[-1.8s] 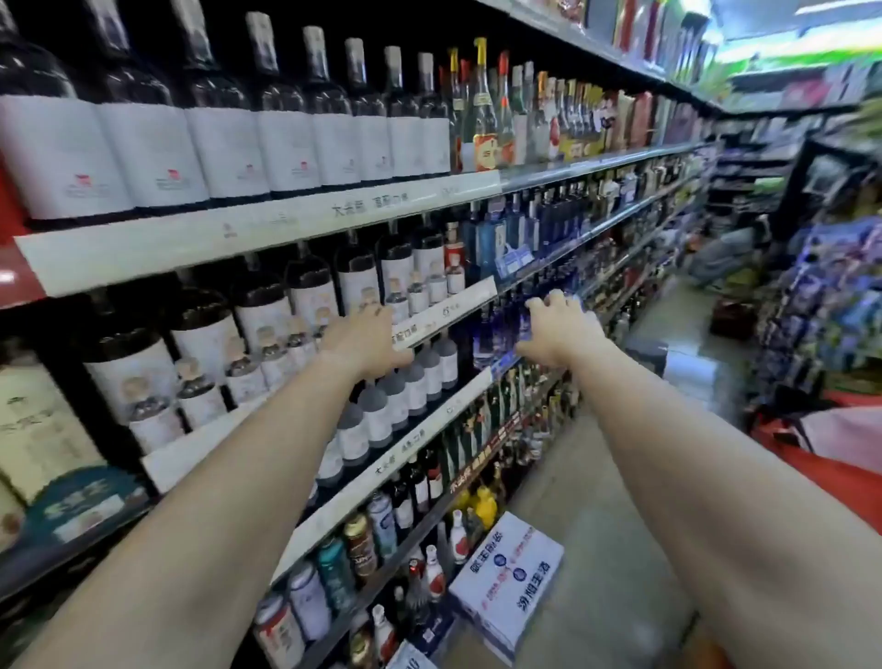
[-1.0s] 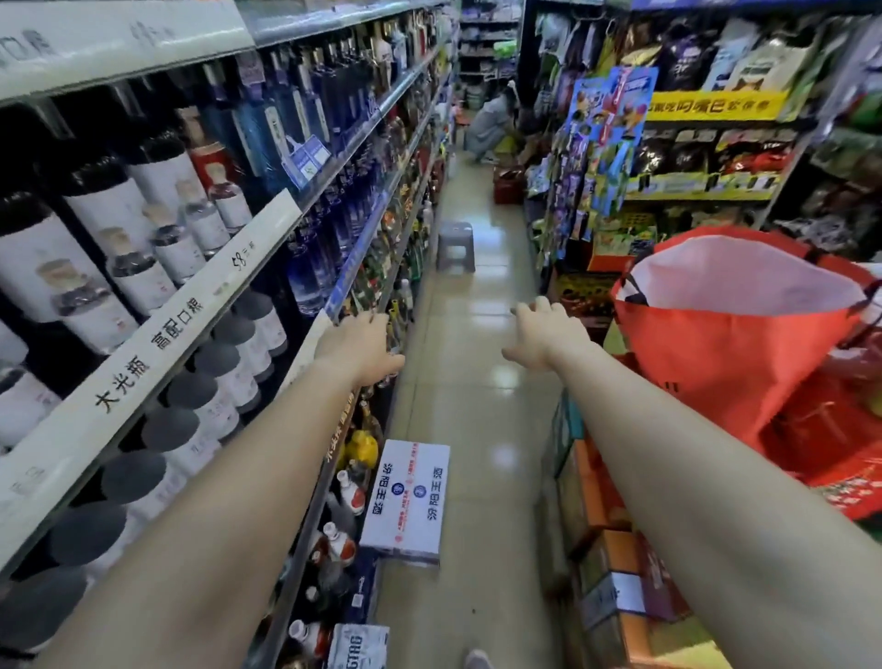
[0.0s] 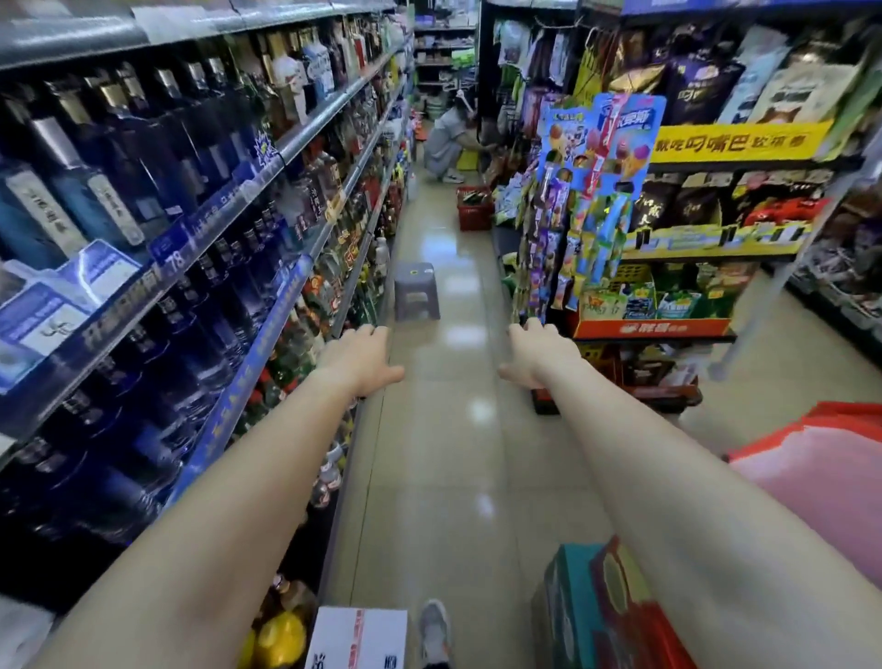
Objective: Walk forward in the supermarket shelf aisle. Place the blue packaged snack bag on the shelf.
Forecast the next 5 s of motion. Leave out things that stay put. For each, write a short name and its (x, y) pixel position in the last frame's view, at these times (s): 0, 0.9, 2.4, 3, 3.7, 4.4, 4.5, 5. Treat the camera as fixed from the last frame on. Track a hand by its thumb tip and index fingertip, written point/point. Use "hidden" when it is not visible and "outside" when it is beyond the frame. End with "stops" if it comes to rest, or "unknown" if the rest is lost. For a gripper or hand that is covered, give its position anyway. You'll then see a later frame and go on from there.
left hand: (402, 368)/(384, 334) (405, 200)/(396, 189) (470, 137)/(470, 136) (520, 144)/(532, 150) (518, 211)/(529, 213) (499, 244)/(513, 243) (501, 247)/(515, 247) (526, 283)/(540, 284)
right hand: (500, 367)/(514, 336) (448, 201)/(457, 191) (495, 144)/(504, 145) (534, 155)/(549, 158) (519, 223)/(531, 229) (497, 260)/(508, 264) (500, 263)/(511, 267) (514, 298)/(530, 301)

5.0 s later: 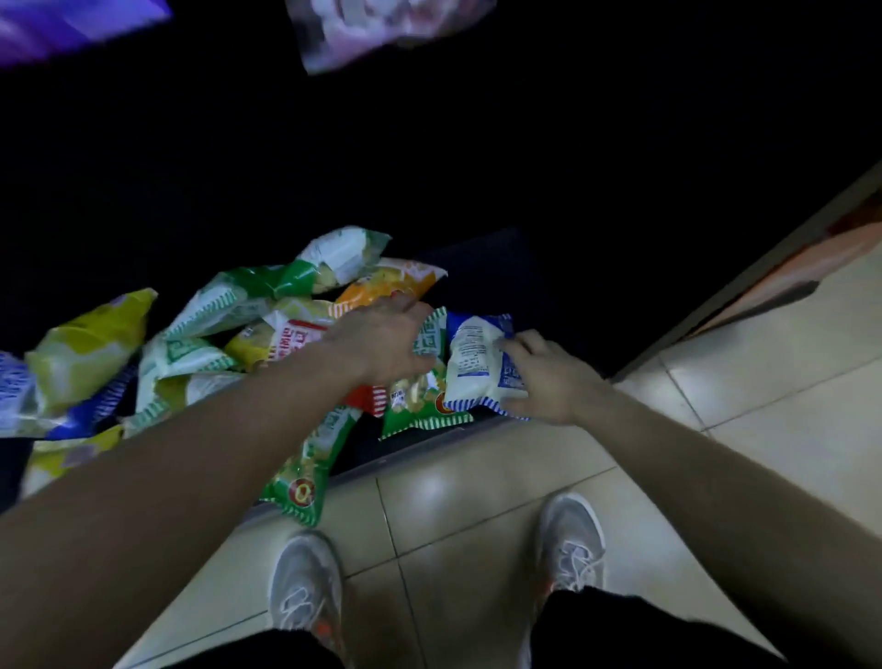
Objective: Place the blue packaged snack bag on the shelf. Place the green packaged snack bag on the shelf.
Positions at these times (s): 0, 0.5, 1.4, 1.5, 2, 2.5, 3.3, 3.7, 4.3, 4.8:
blue and white snack bag: (480, 364) (488, 344) (517, 330) (519, 337) (502, 247) (510, 213) (509, 205) (504, 191) stops
green and white snack bag: (420, 389) (420, 389) (420, 389) (420, 389) (420, 389) (420, 389) (420, 389) (420, 389) (444, 368) (483, 340)
left hand: (438, 356)/(429, 297) (444, 359)/(431, 302) (486, 317)/(458, 248) (500, 331)/(492, 252) (498, 246)/(477, 208) (500, 205)/(473, 172) (497, 201)/(480, 158) (368, 307)/(360, 269) (364, 342)/(353, 301) (467, 350)/(449, 308)
right hand: (499, 408)/(498, 340) (492, 356)/(501, 312) (530, 327)/(530, 292) (527, 338)/(527, 296) (550, 297)/(566, 279) (530, 321)/(536, 308) (522, 333)/(526, 319) (460, 343)/(479, 318) (440, 382)/(458, 360) (493, 367)/(501, 327)

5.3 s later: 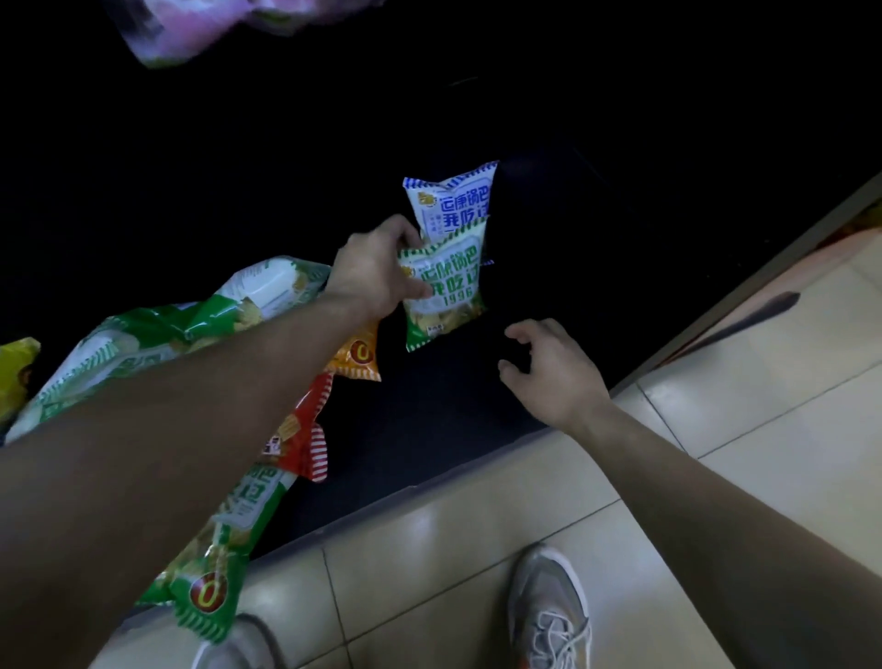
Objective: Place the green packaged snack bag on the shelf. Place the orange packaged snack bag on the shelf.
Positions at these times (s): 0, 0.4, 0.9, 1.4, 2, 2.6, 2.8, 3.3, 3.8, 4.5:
green and white snack bag: (445, 284) (483, 258) (476, 244) stops
orange and white snack bag: (358, 355) (358, 355) (358, 355) (358, 355) (417, 362) (410, 364) (416, 355) (466, 312) (511, 297) (508, 288)
left hand: (434, 288)/(415, 250) (469, 256)/(465, 219) (373, 301)/(355, 240) (253, 366)/(237, 321) (277, 376)/(272, 337) (355, 372)/(326, 306) (391, 388)/(374, 322) (461, 323)/(444, 264) (504, 301)/(495, 245) (217, 396)/(191, 336)
right hand: (500, 358)/(508, 328) (498, 373)/(510, 339) (462, 365)/(476, 322) (348, 347)/(380, 348) (440, 397)/(459, 372) (421, 401)/(441, 359) (433, 401)/(452, 342) (509, 396)/(534, 346) (516, 401)/(540, 357) (352, 383)/(378, 335)

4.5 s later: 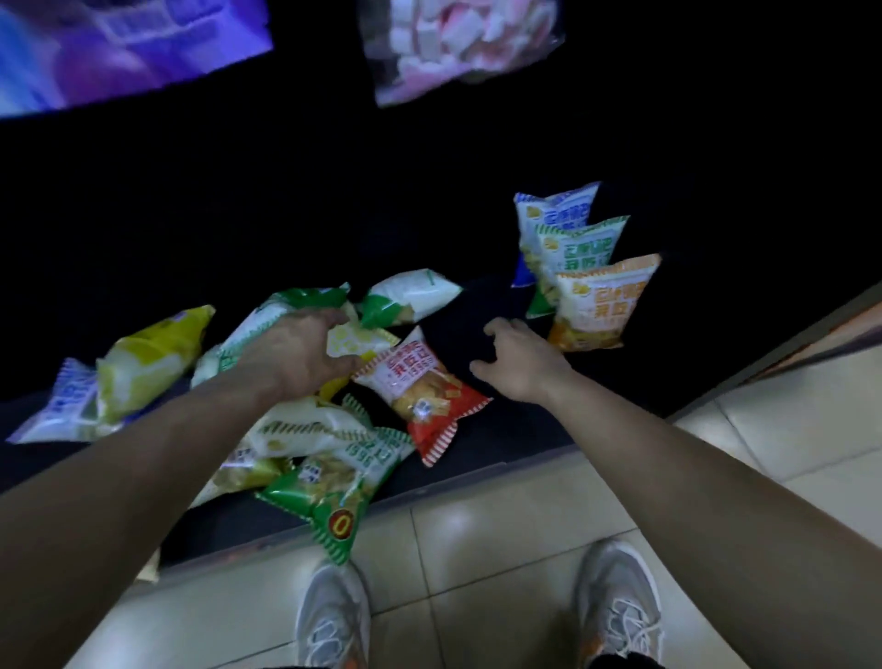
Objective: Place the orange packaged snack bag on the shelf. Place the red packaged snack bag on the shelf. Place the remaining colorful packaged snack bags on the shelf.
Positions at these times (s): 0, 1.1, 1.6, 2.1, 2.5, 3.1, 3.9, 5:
red and white snack bag: (420, 392) (455, 374) (549, 348) (624, 353) (637, 355) (639, 340) stops
green and white snack bag: (408, 298) (408, 298) (408, 298) (408, 298) (408, 298) (408, 298) (391, 300) (443, 341)
left hand: (365, 360)/(342, 312) (443, 388)/(428, 321) (561, 358)/(545, 297) (636, 360)/(630, 302) (646, 358)/(634, 309) (472, 338)/(452, 275) (325, 344)/(301, 303) (371, 327)/(354, 291)
right hand: (468, 363)/(487, 326) (457, 418)/(469, 355) (596, 426)/(613, 382) (646, 444)/(658, 414) (638, 443)/(651, 415) (556, 393)/(571, 362) (422, 323)/(402, 272) (449, 364)/(463, 315)

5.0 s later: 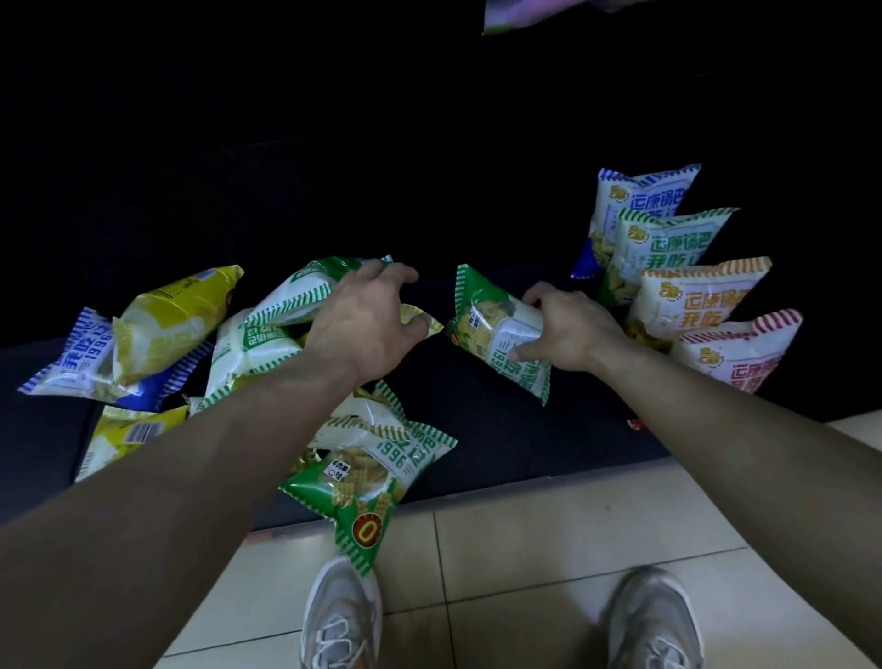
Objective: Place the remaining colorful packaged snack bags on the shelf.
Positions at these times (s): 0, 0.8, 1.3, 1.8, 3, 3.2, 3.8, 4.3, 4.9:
green and white snack bag: (500, 332) (537, 347) (557, 372) (558, 368) (548, 239) (539, 223) stops
olive and white snack bag: (358, 421) (358, 421) (358, 421) (358, 421) (358, 421) (358, 421) (358, 421) (275, 398) (432, 374)
left hand: (428, 312)/(410, 267) (507, 412)/(485, 321) (545, 387)/(536, 288) (545, 375)/(531, 290) (535, 239)/(526, 186) (515, 246)/(504, 181) (202, 473)/(184, 374) (143, 452)/(126, 366) (296, 369)/(257, 231)
right hand: (507, 361)/(526, 305) (582, 385)/(616, 248) (583, 399)/(574, 300) (584, 386)/(584, 282) (561, 362)/(564, 341) (560, 356)/(563, 332) (365, 442)/(382, 367) (282, 402)/(307, 342) (446, 347)/(462, 315)

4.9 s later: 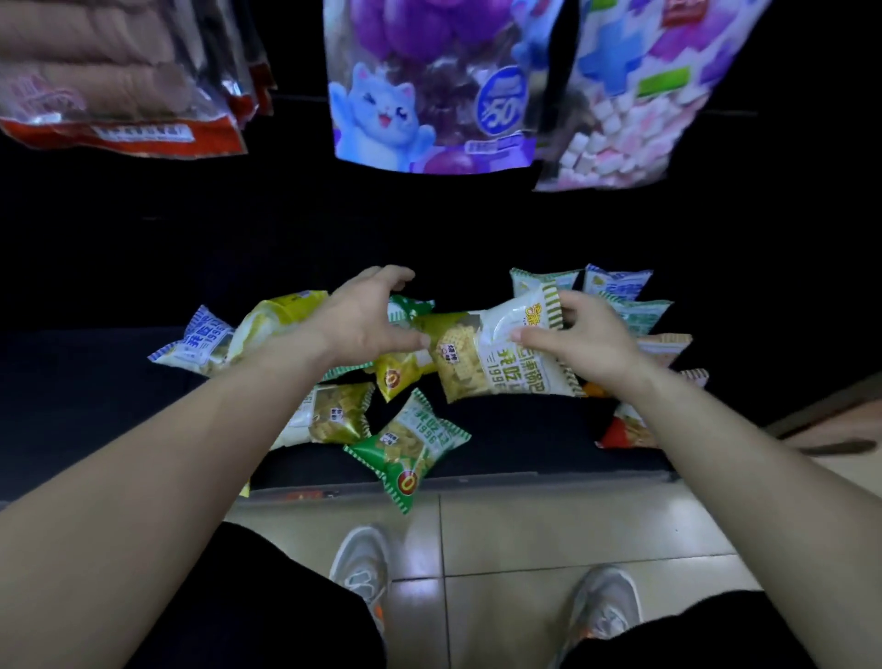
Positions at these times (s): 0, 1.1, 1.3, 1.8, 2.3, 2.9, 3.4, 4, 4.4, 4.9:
olive and white snack bag: (502, 350) (546, 364) (543, 380) (532, 340) (559, 336) stops
green and white snack bag: (407, 446) (407, 446) (407, 446) (407, 446) (407, 446) (407, 446) (407, 446) (400, 444) (406, 432) (474, 399)
left hand: (430, 340)/(411, 270) (545, 335)/(521, 257) (542, 399)/(536, 326) (541, 349)/(522, 291) (563, 339)/(551, 293) (548, 319)/(535, 269) (351, 445)/(343, 393) (355, 429)/(350, 392) (364, 418)/(357, 384) (432, 399)/(428, 339)
right hand: (512, 336)/(520, 323) (578, 354)/(581, 319) (566, 367)/(565, 328) (608, 389)/(612, 362) (572, 399)/(575, 384) (570, 392)/(570, 374) (425, 448)/(438, 434) (403, 454)/(442, 416) (423, 437)/(436, 401) (494, 417)/(488, 362)

